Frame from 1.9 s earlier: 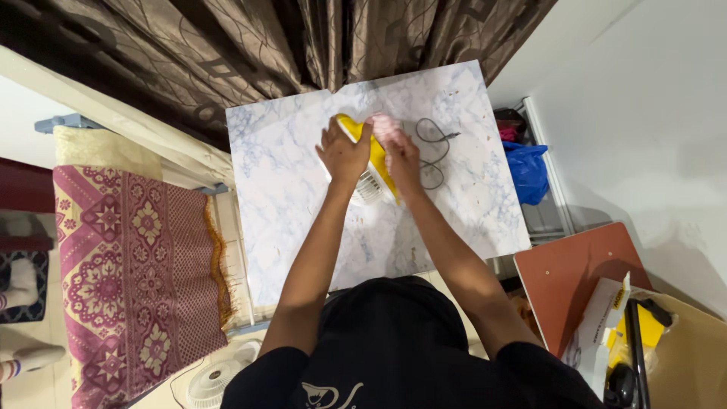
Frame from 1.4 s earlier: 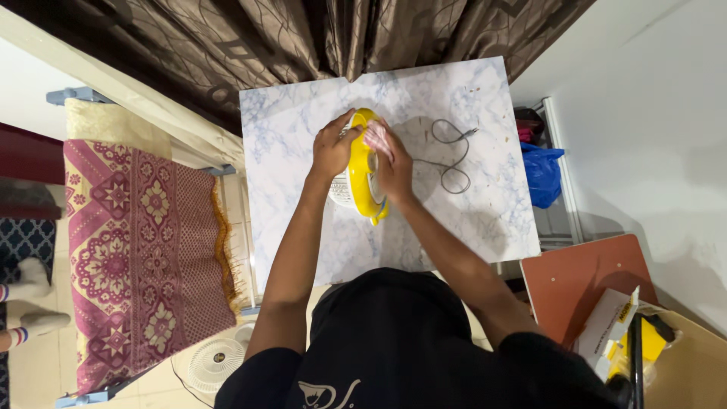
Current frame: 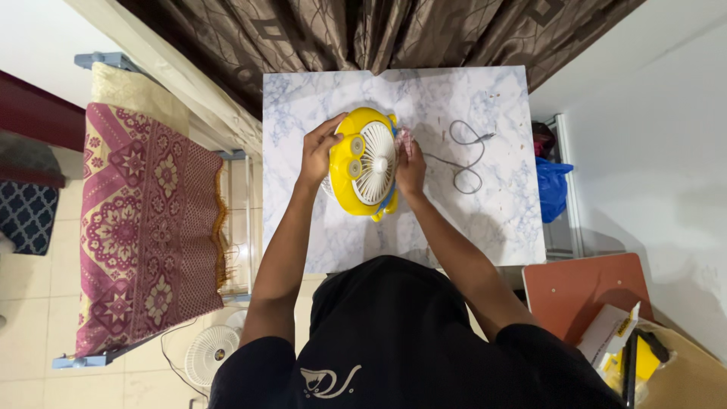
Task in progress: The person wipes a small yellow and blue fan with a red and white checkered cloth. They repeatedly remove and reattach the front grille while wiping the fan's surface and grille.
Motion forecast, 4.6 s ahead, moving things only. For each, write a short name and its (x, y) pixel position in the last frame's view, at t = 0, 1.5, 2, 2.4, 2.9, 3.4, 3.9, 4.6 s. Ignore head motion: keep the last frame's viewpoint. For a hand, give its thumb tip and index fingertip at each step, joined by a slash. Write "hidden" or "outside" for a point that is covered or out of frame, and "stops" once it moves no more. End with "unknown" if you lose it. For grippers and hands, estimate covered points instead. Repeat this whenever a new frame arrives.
small yellow and blue fan: (362, 162) (388, 149) (390, 146) (390, 146) (387, 150) (385, 152) (392, 149) (391, 150)
red and white checkered cloth: (404, 141) (415, 169) (415, 176) (385, 180) (405, 107) (388, 103) (406, 176) (385, 190)
left hand: (338, 138)/(344, 115) (356, 146)/(338, 137) (358, 142)/(337, 134) (357, 129)/(338, 127) (353, 131)/(341, 122) (352, 132)/(341, 124) (355, 127)/(346, 121) (355, 130)/(347, 122)
right hand: (404, 146)/(406, 137) (424, 186)/(418, 165) (420, 183)/(414, 170) (391, 196)/(388, 173) (414, 125)/(413, 101) (406, 115)/(391, 95) (416, 192)/(410, 170) (395, 201)/(383, 185)

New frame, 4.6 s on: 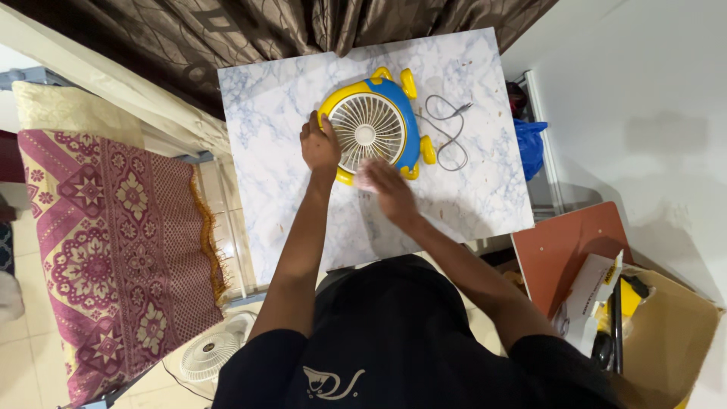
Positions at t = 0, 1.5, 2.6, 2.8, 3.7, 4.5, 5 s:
red and white checkered cloth: (367, 176) (369, 166) (389, 110) (353, 97) (364, 89) (376, 153) (342, 91)
right hand: (379, 185)/(364, 172) (377, 180)/(367, 163) (393, 124)/(387, 102) (368, 114)/(358, 87) (378, 101)/(366, 79) (395, 163)/(373, 147) (359, 102)/(341, 83)

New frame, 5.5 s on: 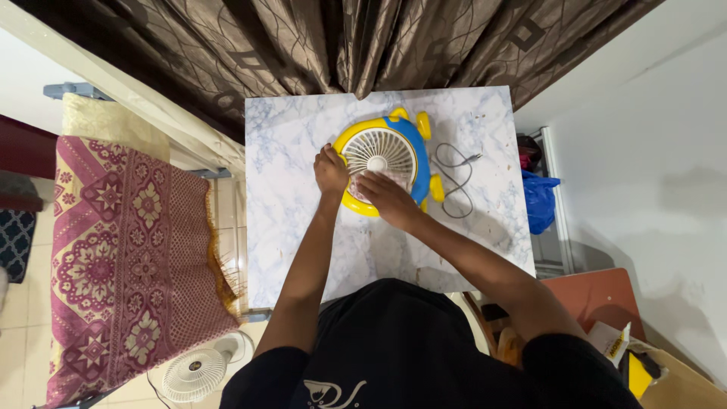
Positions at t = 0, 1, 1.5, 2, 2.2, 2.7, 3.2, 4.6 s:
small yellow and blue fan: (378, 165) (378, 164) (382, 167) (379, 169) (381, 165) (381, 165) (380, 165) (400, 158)
red and white checkered cloth: (365, 185) (364, 151) (391, 197) (380, 148) (361, 158) (390, 185) (369, 127) (449, 139)
left hand: (330, 147)/(331, 145) (331, 152)/(332, 147) (332, 151)/(335, 148) (332, 153)/(334, 149) (338, 153)/(335, 148) (333, 150)/(336, 146) (334, 150)/(335, 145) (405, 150)/(395, 115)
right hand: (374, 199)/(357, 184) (366, 164)/(354, 147) (401, 207)/(384, 193) (392, 155)/(384, 136) (353, 171)/(350, 159) (400, 194)/(387, 179) (380, 139)/(367, 119) (452, 154)/(458, 129)

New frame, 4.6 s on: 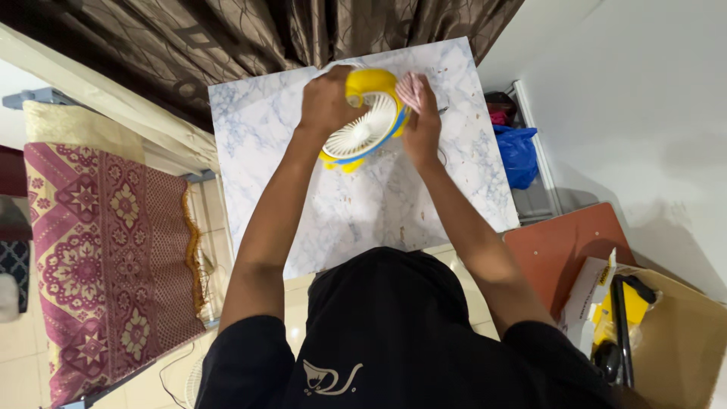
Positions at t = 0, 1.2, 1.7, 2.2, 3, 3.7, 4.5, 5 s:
small yellow and blue fan: (362, 117) (350, 120) (353, 117) (361, 117) (362, 108) (362, 116) (361, 112) (340, 123)
red and white checkered cloth: (409, 91) (372, 97) (367, 81) (392, 75) (380, 165) (373, 61) (380, 66) (346, 95)
left hand: (366, 108)/(351, 72) (313, 87)/(326, 86) (324, 86)/(326, 93) (359, 106)/(356, 88) (368, 100)/(357, 86) (366, 109)/(361, 90) (367, 116)/(356, 96) (314, 99)/(321, 94)
right hand: (415, 107)/(415, 78) (375, 101)/(372, 94) (367, 83)/(368, 78) (392, 74)/(393, 68) (383, 153)/(378, 140) (376, 62)/(369, 54) (382, 59)/(377, 58) (346, 97)/(352, 96)

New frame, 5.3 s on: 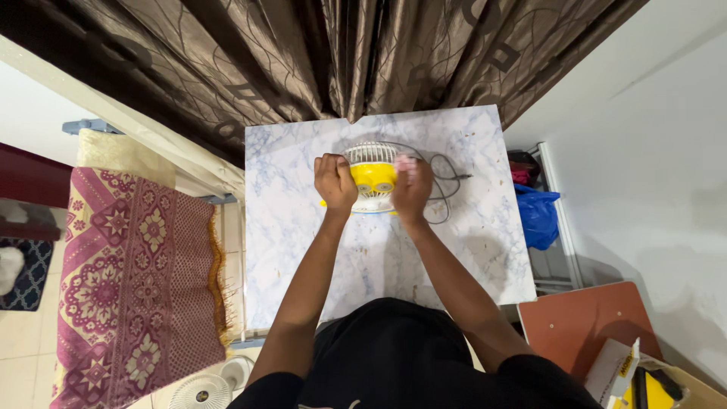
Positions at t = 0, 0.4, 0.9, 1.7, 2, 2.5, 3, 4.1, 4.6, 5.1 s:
small yellow and blue fan: (371, 177) (377, 179) (369, 183) (371, 204) (369, 212) (381, 203) (380, 205) (378, 199) (379, 195) (377, 190)
red and white checkered cloth: (406, 166) (415, 194) (365, 158) (372, 220) (361, 244) (353, 247) (385, 211) (390, 203) (410, 174) (397, 171)
left hand: (340, 159)/(347, 163) (343, 158)/(347, 164) (342, 160)/(346, 165) (346, 203)/(344, 193) (338, 214)/(324, 199) (344, 198)/(342, 186) (358, 199)/(349, 184) (365, 180)/(352, 171) (362, 178)/(350, 170) (354, 177)/(345, 170)
right hand: (401, 166)/(404, 163) (426, 168)/(419, 164) (353, 161)/(372, 160) (357, 223)/(376, 218) (356, 253)/(363, 237) (358, 250)/(355, 241) (379, 214)/(389, 200) (387, 210)/(393, 192) (408, 173)/(408, 168) (395, 171)/(398, 162)

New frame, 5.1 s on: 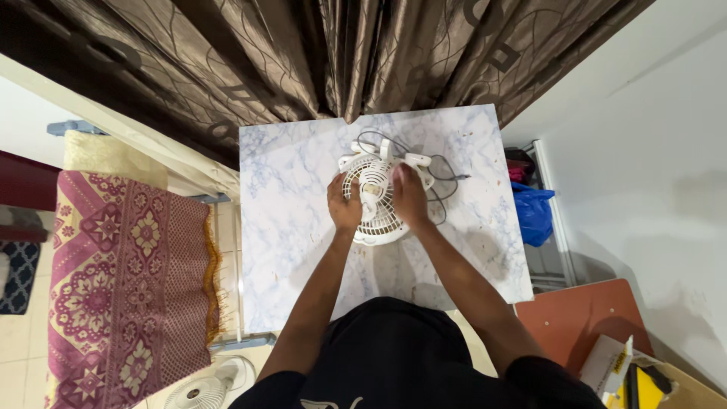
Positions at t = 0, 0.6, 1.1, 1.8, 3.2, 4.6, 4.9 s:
small yellow and blue fan: (378, 194) (383, 193) (379, 187) (380, 189) (379, 187) (380, 169) (370, 178)
red and white checkered cloth: (399, 175) (414, 210) (416, 167) (415, 205) (424, 170) (397, 167) (393, 186)
left hand: (355, 182)/(345, 174) (357, 177)/(349, 171) (353, 175)/(344, 169) (351, 172)/(345, 166) (381, 196)/(358, 171) (359, 148)/(354, 140) (369, 144)/(356, 139)
right hand: (396, 175)/(399, 165) (410, 210)/(420, 194) (416, 167)/(420, 155) (414, 204)/(416, 190) (423, 176)/(427, 163) (388, 174)/(403, 151) (391, 187)/(394, 173)

